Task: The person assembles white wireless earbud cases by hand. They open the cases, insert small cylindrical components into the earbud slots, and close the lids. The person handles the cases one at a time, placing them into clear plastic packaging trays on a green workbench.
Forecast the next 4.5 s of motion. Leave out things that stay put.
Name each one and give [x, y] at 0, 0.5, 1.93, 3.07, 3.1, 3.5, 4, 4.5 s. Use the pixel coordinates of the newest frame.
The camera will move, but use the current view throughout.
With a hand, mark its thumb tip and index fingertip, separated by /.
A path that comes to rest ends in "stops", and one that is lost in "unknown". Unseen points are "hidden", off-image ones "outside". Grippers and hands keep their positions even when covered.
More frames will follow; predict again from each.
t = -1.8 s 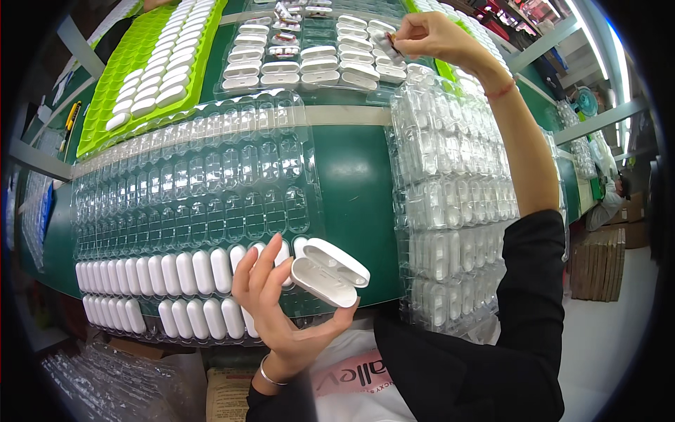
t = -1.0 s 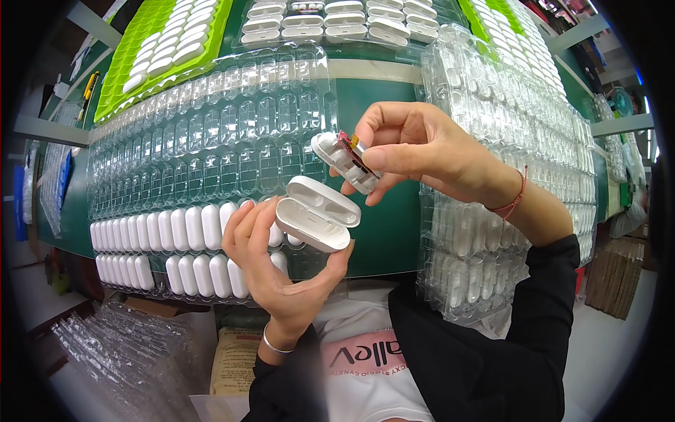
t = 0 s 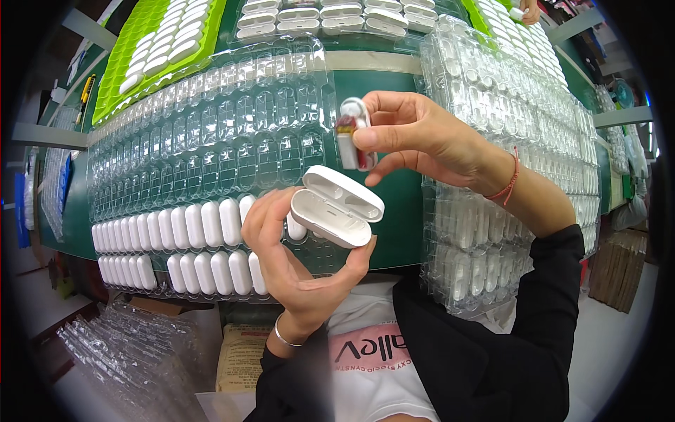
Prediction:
white earbud case with hinged lid: [336, 208] [312, 199] [333, 193] [259, 154] stops
white case insert with battery and red circuit board: [354, 135] [340, 164] [356, 145] [347, 152] [346, 152] [353, 193] [346, 195] [348, 205]
left hand: [351, 237]/[286, 191] [326, 221]/[279, 186] [344, 220]/[296, 185] [274, 173]/[247, 157] [272, 172]/[245, 156] [345, 215]/[339, 175] [335, 209]/[326, 185] [339, 213]/[326, 193]
right hand: [359, 137]/[356, 134] [359, 170]/[346, 161] [378, 129]/[347, 141] [366, 143]/[345, 144] [366, 142]/[345, 144] [364, 173]/[344, 183] [353, 218]/[340, 191] [359, 223]/[353, 208]

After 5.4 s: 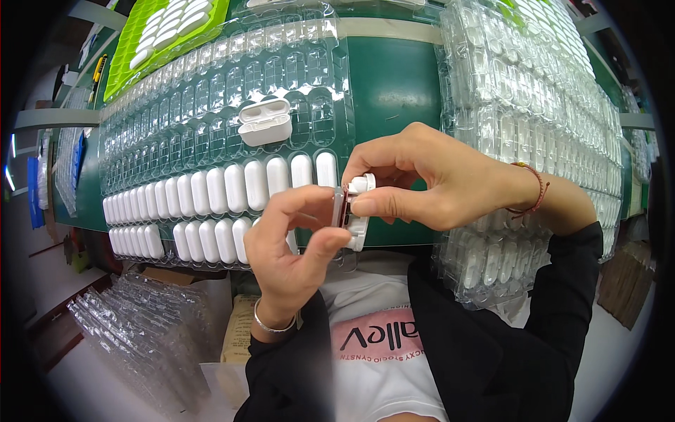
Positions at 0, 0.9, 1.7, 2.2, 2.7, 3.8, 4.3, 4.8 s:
white case insert with battery and red circuit board: [353, 211] [351, 197] [356, 180] [359, 200] [350, 242] [346, 310] [352, 306] [351, 291]
left hand: [342, 219]/[323, 185] [333, 211]/[327, 188] [342, 189]/[333, 169] [345, 218]/[328, 188] [362, 277]/[352, 223] [357, 327]/[343, 306] [361, 318]/[347, 304] [356, 302]/[348, 283]
right hand: [361, 213]/[357, 197] [366, 215]/[375, 192] [373, 193]/[376, 180] [370, 203]/[369, 190] [379, 248]/[329, 226] [354, 320]/[354, 302] [359, 310]/[364, 298] [365, 285]/[367, 268]

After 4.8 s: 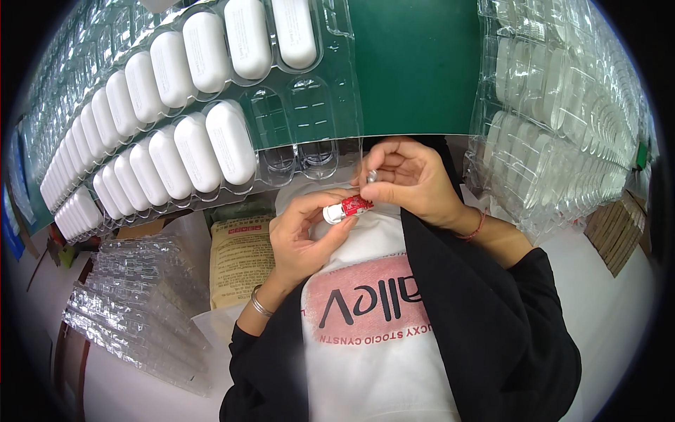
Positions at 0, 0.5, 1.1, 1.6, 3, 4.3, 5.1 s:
white earbud case with hinged lid: [158, 4] [158, 4] [158, 4] [158, 4] [158, 4] [158, 4] outside
white case insert with battery and red circuit board: [346, 208] [339, 192] [336, 192] [337, 195] [343, 198] [583, 139] hidden
left hand: [353, 221]/[340, 197] [344, 207]/[329, 181] [344, 205]/[330, 178] [347, 207]/[332, 181] [341, 212]/[335, 178] outside unknown
right hand: [367, 198]/[368, 171] [363, 190]/[352, 171] [360, 196]/[355, 180] [361, 199]/[356, 185] [362, 220]/[359, 196] [599, 182]/[593, 102] unknown

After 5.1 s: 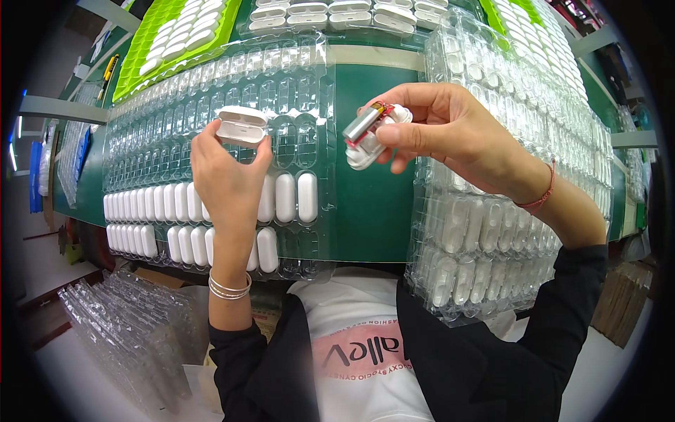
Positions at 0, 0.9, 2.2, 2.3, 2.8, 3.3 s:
white earbud case with hinged lid: [242, 127] [316, 173] [305, 175] [304, 175] [301, 179] [296, 182]
white case insert with battery and red circuit board: [374, 133] [327, 149] [299, 160] [296, 160] [295, 163] [286, 168]
left hand: [262, 142]/[219, 124] [336, 195]/[284, 149] [328, 192]/[266, 156] [331, 188]/[269, 153] [326, 191]/[261, 157] [323, 198]/[259, 161]
right hand: [386, 132]/[363, 128] [338, 167]/[340, 138] [335, 173]/[310, 156] [328, 173]/[311, 158] [325, 179]/[308, 164] [319, 179]/[300, 170]

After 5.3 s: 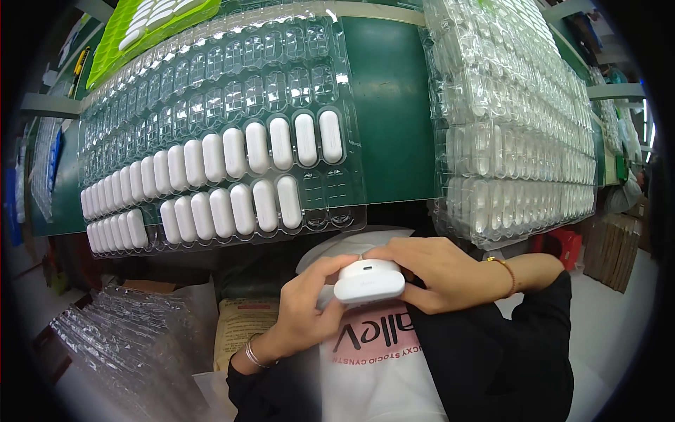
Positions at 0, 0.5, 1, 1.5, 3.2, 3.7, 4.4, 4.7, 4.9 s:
white earbud case with hinged lid: [369, 282] [346, 265] [361, 259] [373, 266] [360, 196] [226, 3] outside outside outside
left hand: [349, 292]/[352, 258] [335, 271]/[338, 253] [357, 272]/[357, 267] [359, 263]/[351, 240] [347, 221]/[360, 169] [213, 56]/[209, 32] [135, 15]/[138, 3] [138, 5]/outside [145, 4]/outside
right hand: [393, 292]/[375, 261] [363, 260]/[348, 250] [375, 279]/[362, 254] [385, 284]/[382, 257] [353, 223]/[350, 182] [386, 256]/[349, 219] [496, 96]/[492, 74] [491, 101]/[491, 75] unknown

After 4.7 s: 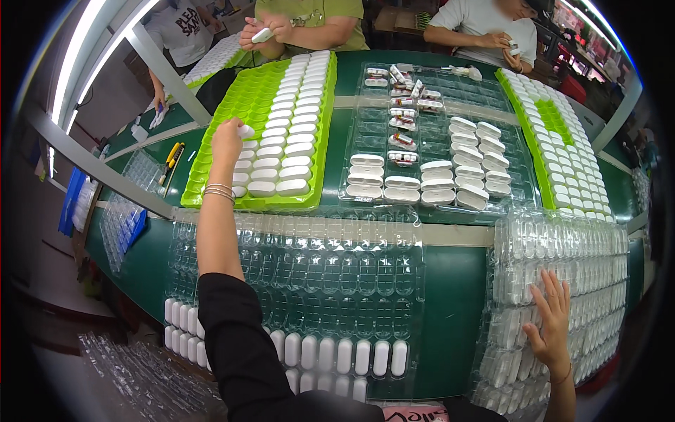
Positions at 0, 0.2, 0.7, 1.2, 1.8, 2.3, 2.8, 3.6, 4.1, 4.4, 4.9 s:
white earbud case with hinged lid: [245, 131] [254, 136] [256, 134] [251, 139] [246, 146] [246, 146] hidden hidden hidden hidden hidden
white lidless case shell: [169, 310] [169, 310] [169, 310] [169, 310] [169, 310] [163, 300] [238, 345] [465, 390] [437, 384] [440, 376] [444, 378]
white loose case lid: hidden hidden hidden hidden hidden hidden hidden [559, 336] [465, 356] stops
left hand: [235, 136]/[240, 127] [242, 137]/[250, 130] [249, 136]/[250, 133] [246, 142]/[255, 127] [159, 247]/[161, 243] [162, 291]/[159, 289] [216, 328]/[203, 313] [446, 390]/[442, 366] [431, 388]/[417, 362] [434, 383]/[424, 359] [440, 387]/[429, 362]

